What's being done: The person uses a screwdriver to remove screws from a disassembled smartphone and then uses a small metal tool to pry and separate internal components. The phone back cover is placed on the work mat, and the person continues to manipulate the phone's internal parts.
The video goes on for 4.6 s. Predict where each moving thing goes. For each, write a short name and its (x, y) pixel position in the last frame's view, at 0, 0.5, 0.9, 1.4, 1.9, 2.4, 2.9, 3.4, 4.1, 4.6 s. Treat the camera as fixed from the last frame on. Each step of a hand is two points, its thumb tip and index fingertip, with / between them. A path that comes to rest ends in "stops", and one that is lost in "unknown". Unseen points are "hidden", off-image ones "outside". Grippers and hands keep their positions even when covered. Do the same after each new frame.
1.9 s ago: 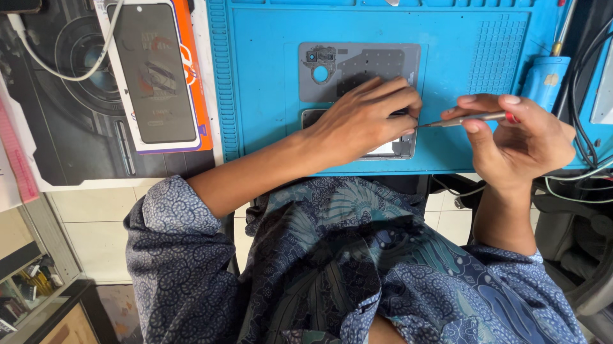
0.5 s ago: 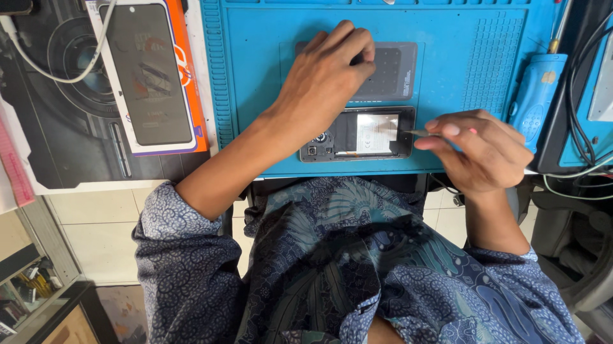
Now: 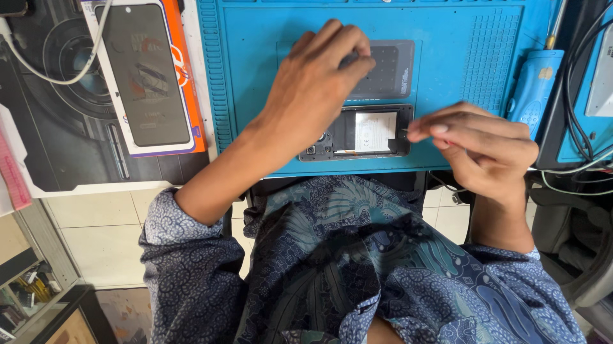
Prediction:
precision screwdriver with red cap: (423, 132) (438, 125) (441, 124) (439, 126) (437, 126) (438, 128) (440, 124) (439, 127) (440, 130) (443, 132)
left hand: (345, 80)/(367, 64) (391, 151)/(402, 112) (396, 154)/(404, 116) (396, 152)/(402, 118) (396, 152)/(403, 118) (396, 149)/(403, 119) (397, 150)/(403, 120) (398, 149)/(403, 119) (398, 151)/(403, 122) (400, 153)/(405, 124)
right hand: (432, 140)/(437, 124) (449, 112)/(463, 102) (453, 116)/(462, 98) (446, 119)/(462, 105) (444, 121)/(460, 108) (441, 128)/(460, 111) (450, 121)/(461, 102) (437, 126)/(459, 108) (440, 133)/(461, 110) (452, 123)/(467, 110)

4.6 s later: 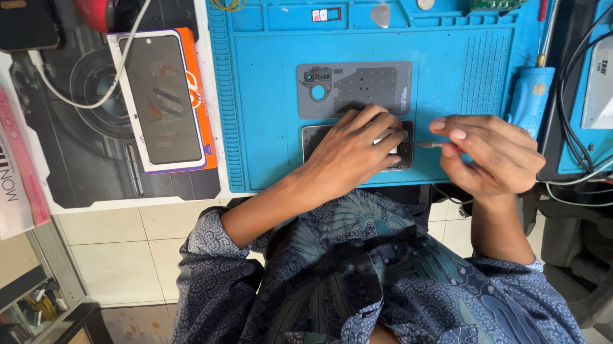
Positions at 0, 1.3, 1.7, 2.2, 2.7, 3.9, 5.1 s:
precision screwdriver with red cap: (436, 144) (449, 138) (443, 142) (440, 149) (440, 155) (429, 175) (439, 173)
opened smartphone body: (357, 147) (353, 144) (353, 145) (352, 143) (352, 143) (357, 136) (355, 132)
left hand: (397, 165)/(401, 137) (399, 151)/(396, 140) (397, 148)/(392, 140) (345, 120)/(365, 104) (340, 89)/(337, 87) (335, 176)/(346, 104) (344, 162)/(335, 99)
right hand: (444, 136)/(456, 124) (438, 140)/(469, 115) (434, 143)/(463, 121) (432, 148)/(455, 128) (429, 157)/(450, 135) (406, 189)/(432, 181) (444, 185)/(472, 188)

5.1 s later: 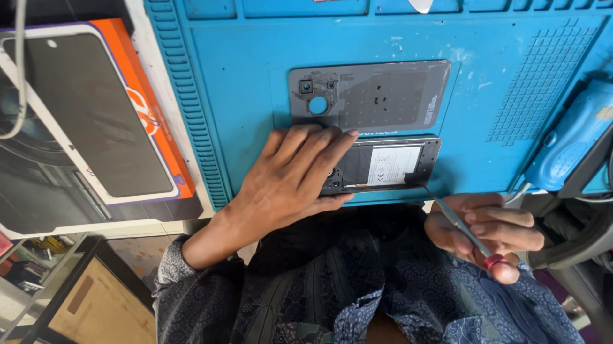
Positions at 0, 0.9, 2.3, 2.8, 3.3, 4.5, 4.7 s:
precision screwdriver with red cap: (464, 227) (463, 230) (473, 243) (463, 243) (454, 244) (458, 219) (459, 220)
opened smartphone body: (369, 166) (371, 169) (370, 174) (365, 175) (357, 171) (361, 161) (360, 164)
left hand: (352, 202)/(346, 133) (352, 200)/(342, 136) (349, 206)/(356, 141) (361, 205)/(371, 150) (355, 201)/(363, 146) (403, 198)/(426, 160) (403, 198)/(428, 163)
right hand: (467, 241)/(500, 263) (471, 255)/(503, 262) (481, 248)/(515, 256) (472, 235)/(508, 256) (468, 245)/(497, 252) (462, 222)/(509, 228) (465, 226)/(508, 230)

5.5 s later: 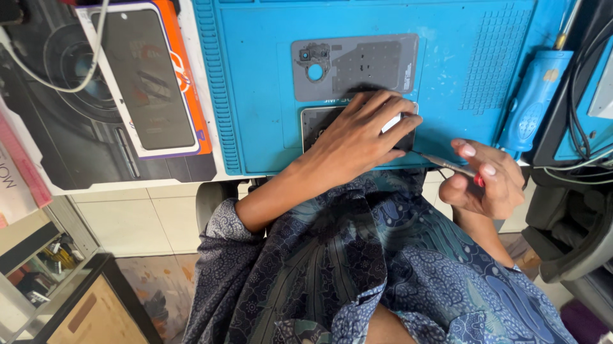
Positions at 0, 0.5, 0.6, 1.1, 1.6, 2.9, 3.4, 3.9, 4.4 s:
precision screwdriver with red cap: (447, 165) (454, 178) (451, 178) (449, 173) (447, 163) (424, 141) (424, 143) (425, 145) (426, 133)
grey phone back cover: (354, 67) (354, 67) (354, 67) (354, 67) (354, 67) (354, 67) (354, 67) (354, 67) (351, 50)
left hand: (400, 157)/(416, 119) (400, 161)/(417, 127) (400, 162)/(416, 128) (404, 164)/(412, 140) (402, 166)/(400, 157) (374, 81)/(367, 77) (353, 97)/(360, 89) (350, 168)/(358, 100) (350, 153)/(345, 89)
right hand: (456, 168)/(492, 158) (456, 181)/(494, 172) (457, 178)/(496, 170) (457, 174)/(493, 165) (443, 158)/(483, 149) (423, 125)/(442, 110) (423, 128)/(440, 116) (421, 129)/(439, 116) (419, 117)/(446, 107)

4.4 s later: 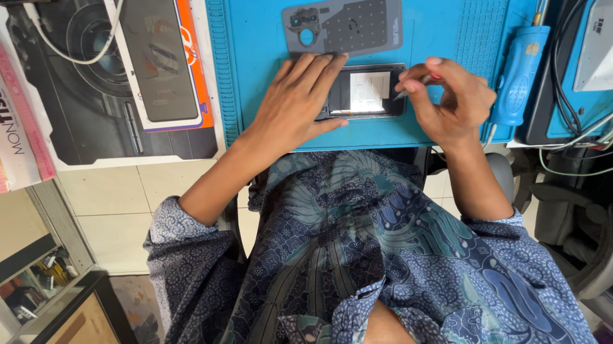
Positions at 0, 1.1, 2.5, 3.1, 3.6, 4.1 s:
precision screwdriver with red cap: (416, 86) (409, 79) (410, 100) (410, 104) (406, 104) (418, 107)
opened smartphone body: (350, 93) (342, 77) (341, 76) (342, 78) (341, 80) (341, 84)
grey phone back cover: (343, 27) (345, 14) stops
left hand: (345, 124)/(337, 54) (330, 115)/(325, 40) (333, 112)/(331, 54) (332, 115)/(330, 56) (348, 119)/(345, 54) (381, 105)/(384, 57)
right hand: (409, 74)/(432, 53) (401, 74)/(423, 53) (404, 98)/(420, 92) (399, 111)/(417, 100) (398, 100)/(413, 92) (417, 101)/(431, 91)

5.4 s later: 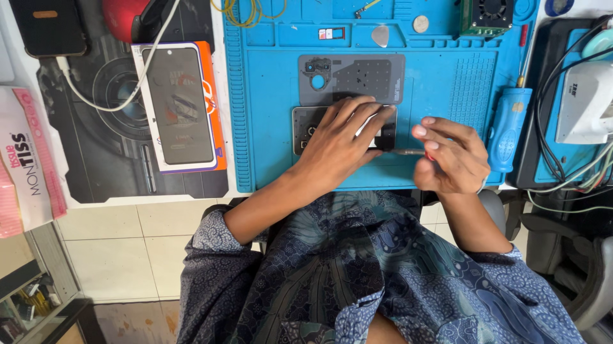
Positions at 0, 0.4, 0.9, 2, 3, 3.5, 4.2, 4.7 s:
left hand: (377, 155)/(388, 107) (378, 155)/(384, 116) (379, 154)/(382, 125) (379, 155)/(382, 131) (382, 156)/(383, 136) (381, 157)/(382, 147) stops
right hand: (414, 149)/(429, 134) (412, 149)/(431, 131) (421, 139)/(429, 128) (412, 152)/(432, 137) (418, 159)/(437, 148) (421, 155)/(436, 143) (419, 150)/(433, 138) (413, 148)/(434, 135)

